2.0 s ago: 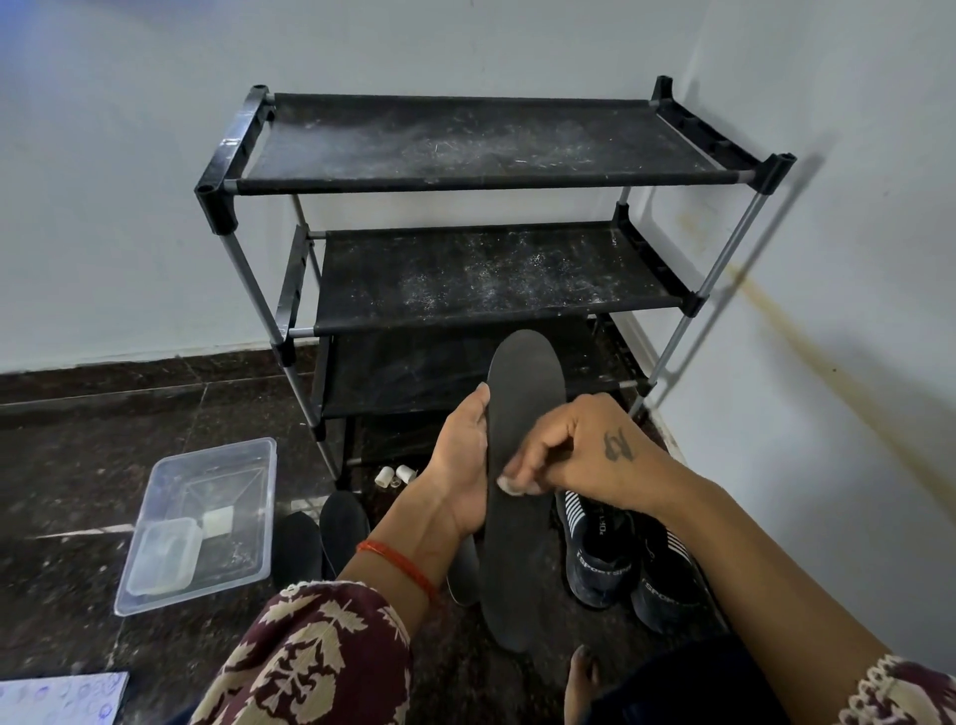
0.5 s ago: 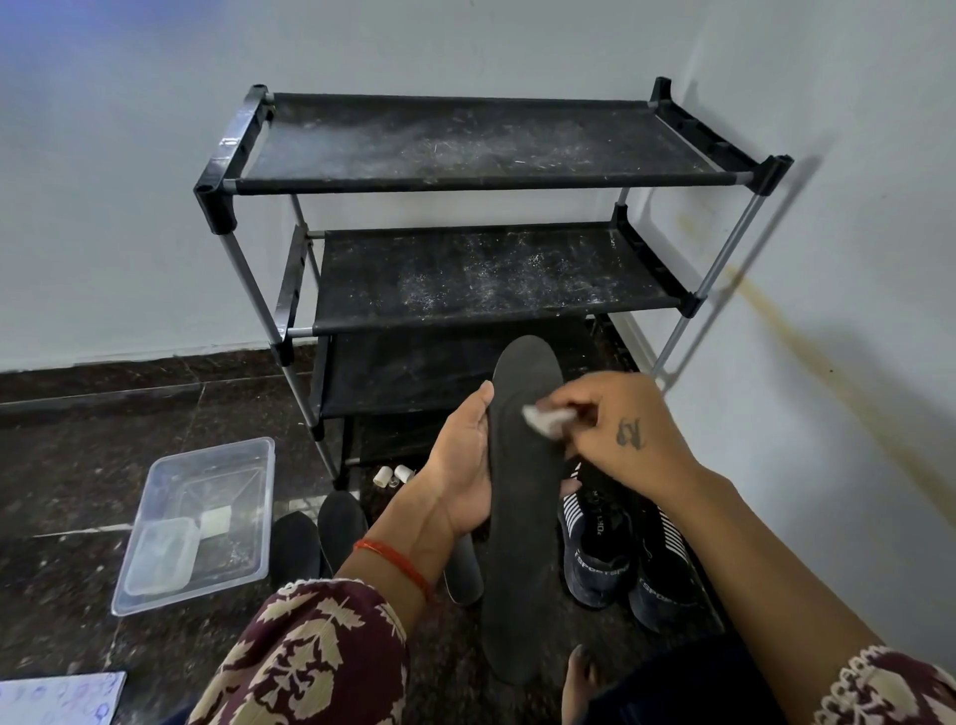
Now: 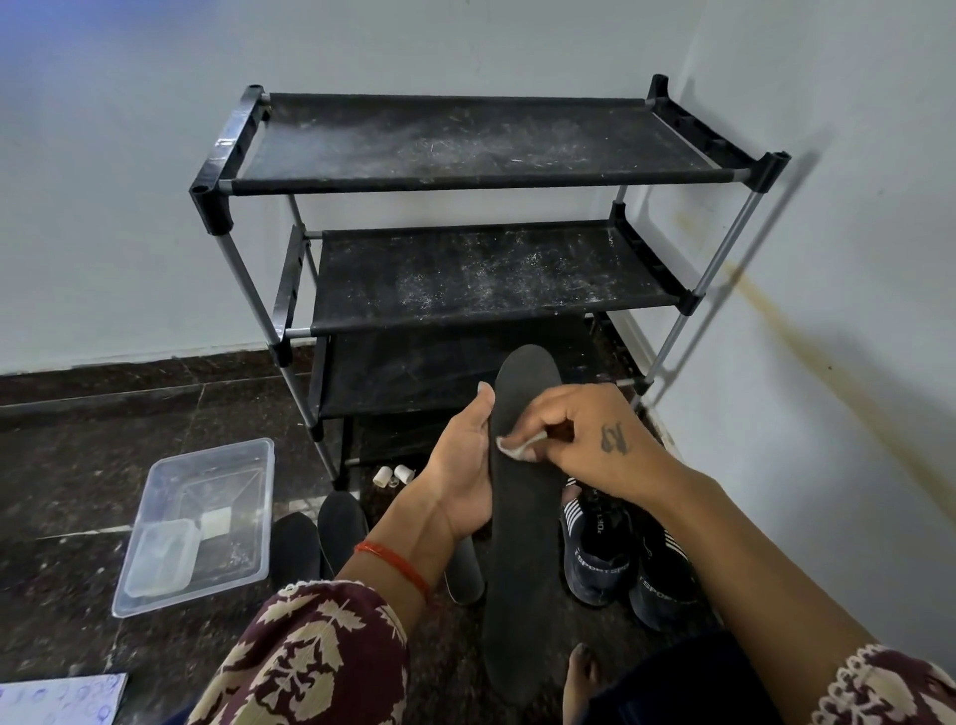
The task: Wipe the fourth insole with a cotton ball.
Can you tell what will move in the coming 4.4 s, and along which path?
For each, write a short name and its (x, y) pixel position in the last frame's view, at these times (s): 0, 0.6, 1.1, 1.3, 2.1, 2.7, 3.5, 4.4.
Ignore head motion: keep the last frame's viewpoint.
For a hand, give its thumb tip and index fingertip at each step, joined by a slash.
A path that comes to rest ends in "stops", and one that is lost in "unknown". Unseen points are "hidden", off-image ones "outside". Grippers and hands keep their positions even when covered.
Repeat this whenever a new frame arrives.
white cotton ball: (520, 445) (520, 434) (546, 370) (524, 420) (562, 429) (571, 428) (558, 401) (546, 419)
left hand: (485, 387)/(555, 405) (491, 389)/(563, 411) (507, 393)/(579, 420) (487, 386)/(575, 419) (482, 385)/(562, 423) (488, 387)/(564, 427) (472, 380)/(545, 412) (472, 384)/(548, 413)
right hand: (515, 454)/(502, 446) (521, 439)/(503, 429) (543, 376)/(529, 356) (518, 425)/(503, 412) (574, 422)/(548, 415) (594, 417)/(563, 417) (558, 397)/(554, 388) (548, 413)/(526, 402)

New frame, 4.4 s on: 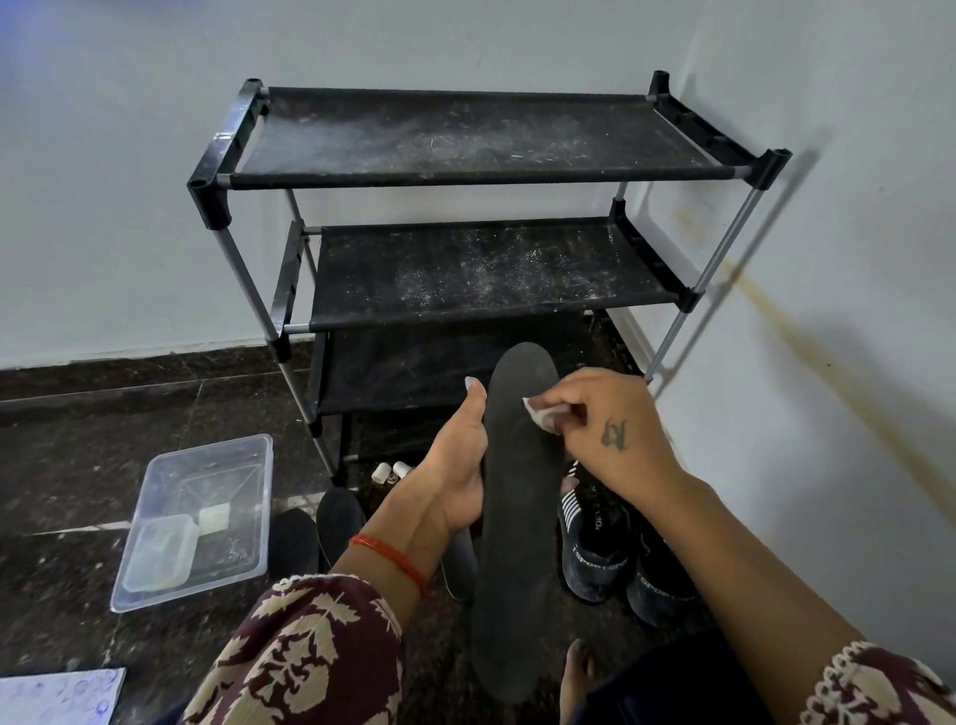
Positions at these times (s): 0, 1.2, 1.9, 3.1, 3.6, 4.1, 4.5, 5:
white cotton ball: (545, 416) (548, 395) (514, 409) (511, 436) (500, 447) (572, 408) (570, 359) (496, 469)
grey insole: (518, 516) (520, 474) (515, 475) (508, 468) (509, 472) (514, 463) (523, 472) (506, 460)
left hand: (471, 380)/(547, 410) (494, 380)/(572, 417) (488, 383)/(561, 413) (475, 378)/(545, 404) (476, 378)/(545, 414) (480, 377)/(539, 415) (497, 381)/(554, 420) (471, 373)/(520, 407)
right hand: (547, 410)/(525, 398) (540, 397)/(533, 381) (510, 410)/(497, 396) (509, 441)/(497, 433) (497, 450)/(484, 437) (595, 398)/(562, 398) (586, 365)/(564, 354) (498, 475)/(481, 460)

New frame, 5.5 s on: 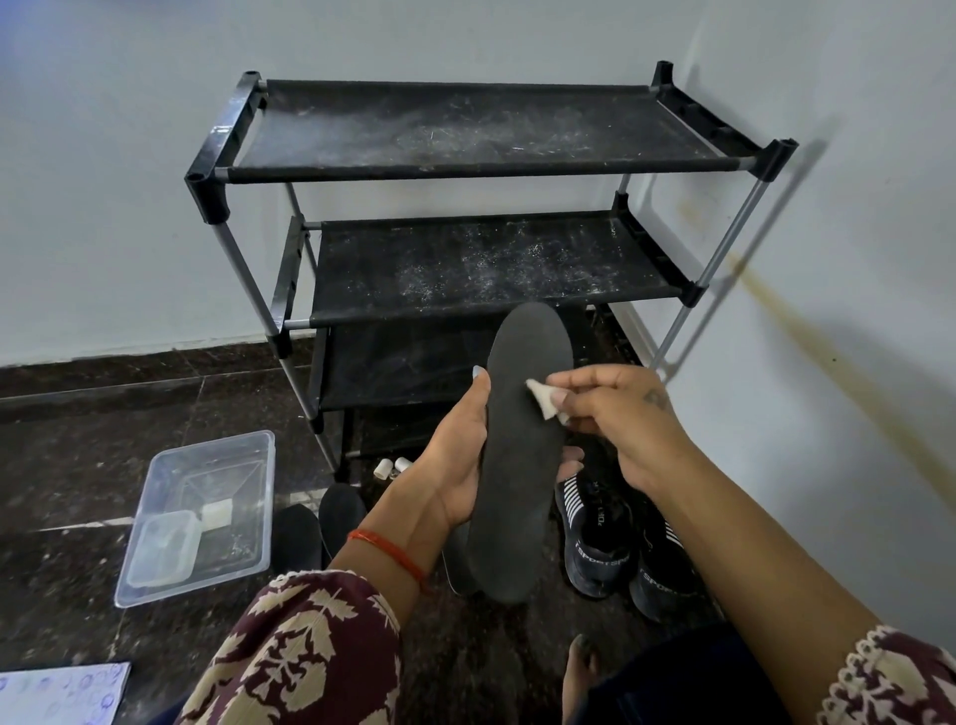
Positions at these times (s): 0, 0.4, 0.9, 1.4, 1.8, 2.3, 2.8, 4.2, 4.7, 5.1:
white cotton ball: (544, 398) (535, 393) (537, 414) (521, 447) (504, 497) (483, 503) (478, 482) (474, 509) (571, 355) (514, 480)
grey insole: (520, 451) (525, 427) (519, 414) (517, 408) (514, 407) (511, 406) (507, 401) (501, 403) (522, 407) (510, 401)
left hand: (487, 369)/(557, 399) (501, 384)/(560, 410) (494, 380)/(554, 394) (485, 382)/(547, 403) (479, 376)/(539, 400) (478, 373)/(536, 398) (477, 374)/(533, 393) (473, 374)/(534, 401) (487, 372)/(539, 403) (468, 374)/(516, 402)
right hand: (550, 397)/(546, 380) (531, 395)/(523, 379) (543, 418)/(525, 407) (547, 442)/(511, 445) (524, 487)/(492, 493) (488, 510)/(467, 494) (477, 490)/(463, 472) (476, 528)/(459, 505) (582, 364)/(567, 346) (516, 488)/(498, 474)

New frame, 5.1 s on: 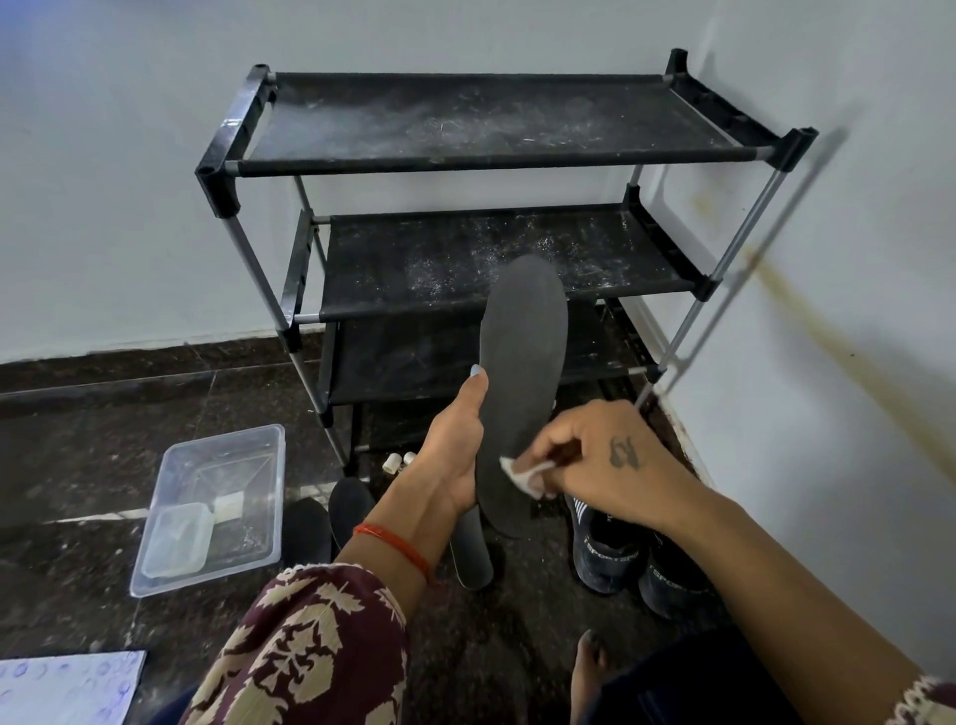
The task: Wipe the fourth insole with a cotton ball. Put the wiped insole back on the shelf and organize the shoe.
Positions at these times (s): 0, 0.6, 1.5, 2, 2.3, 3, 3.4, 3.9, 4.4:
white cotton ball: (524, 475) (510, 464) (554, 413) (542, 483) (535, 500) (513, 469) (413, 430) (232, 453) (175, 505)
grey insole: (520, 396) (524, 396) (530, 433) (528, 497) (522, 509) stops
left hand: (478, 368)/(526, 397) (483, 372)/(524, 396) (502, 408)/(527, 400) (508, 488)/(504, 477) (504, 499)/(503, 491) (512, 481)/(508, 453) (414, 436)/(411, 423) (223, 457)/(229, 454) (173, 519)/(166, 507)
right hand: (527, 484)/(509, 469) (512, 477)/(497, 464) (558, 415)/(553, 405) (539, 478)/(541, 479) (528, 496)/(532, 498) (514, 466)/(516, 461) (417, 443)/(409, 424) (253, 464)/(240, 442) (179, 516)/(184, 494)

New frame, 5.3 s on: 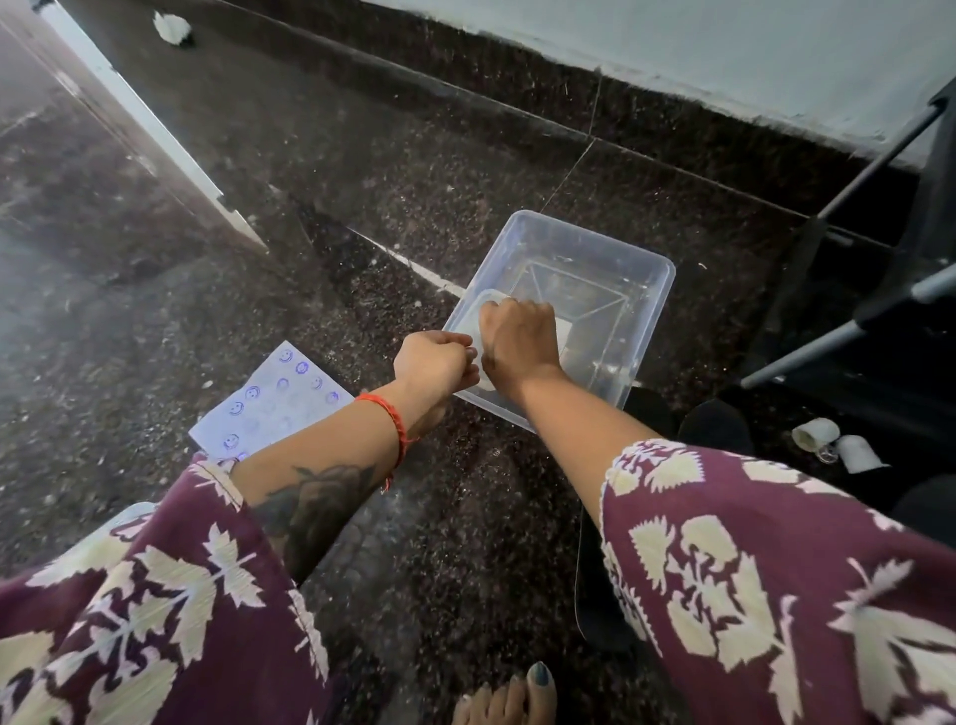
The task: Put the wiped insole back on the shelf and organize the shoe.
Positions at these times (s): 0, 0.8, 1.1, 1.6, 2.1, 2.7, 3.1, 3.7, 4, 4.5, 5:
creased black insole: (615, 523) (615, 523) (615, 523) (606, 507) (681, 546) outside outside outside outside outside outside
black insole: (714, 431) (714, 431) (714, 431) (698, 531) (806, 570) outside hidden outside outside stops
left hand: (460, 361)/(472, 349) (498, 328)/(504, 313) (588, 426)/(594, 425) (529, 566)/(515, 543) (645, 560)/(660, 548) outside unknown
right hand: (492, 318)/(489, 312) (631, 312)/(633, 301) (792, 465)/(796, 486) (732, 545)/(745, 542) (867, 590)/(862, 574) unknown

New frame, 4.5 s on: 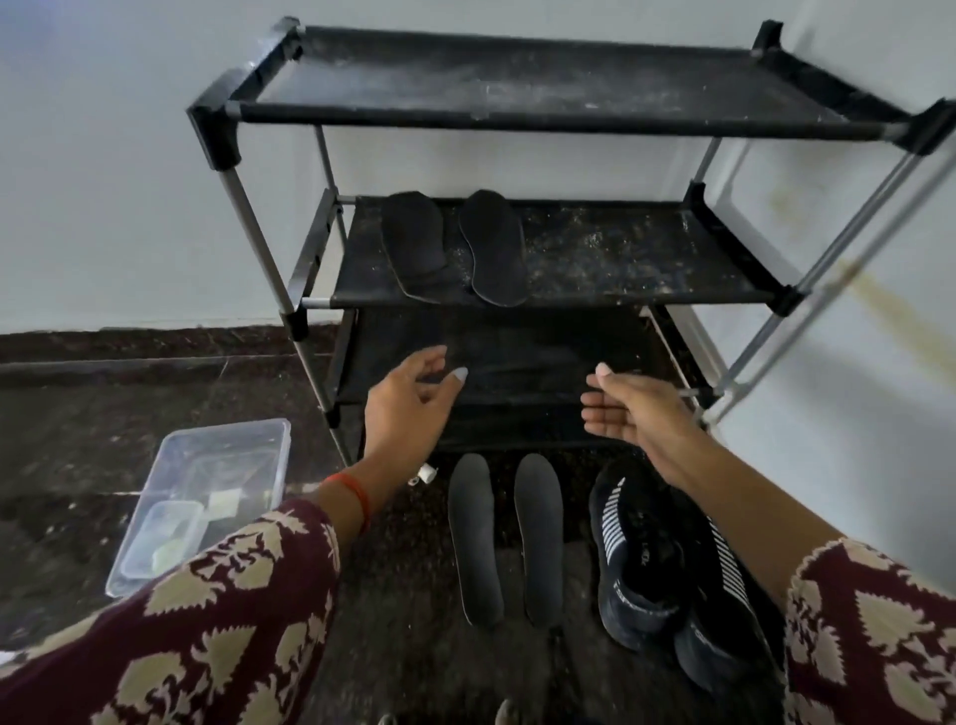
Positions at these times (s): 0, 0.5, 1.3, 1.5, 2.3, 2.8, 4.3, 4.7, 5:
grey insole: (539, 538) (539, 538) (540, 537) (550, 531) (723, 398) (664, 258) (647, 248) stops
grey insole: (475, 538) (475, 538) (484, 536) (498, 530) (597, 381) (601, 250) (583, 247) stops
left hand: (462, 368)/(445, 345) (465, 506)/(446, 489) (462, 550)/(470, 536) (476, 543)/(483, 529) (569, 393)/(580, 377) (574, 263)/(588, 255) (708, 455)/(668, 409) (669, 576)/(628, 516) (649, 595)/(647, 565)
right hand: (593, 369)/(583, 384) (568, 519)/(569, 523) (559, 548)/(557, 539) (573, 539)/(572, 529) (763, 404)/(759, 387) (697, 261)/(690, 246) (787, 419)/(780, 419) (732, 611)/(760, 591) (738, 641)/(735, 602)

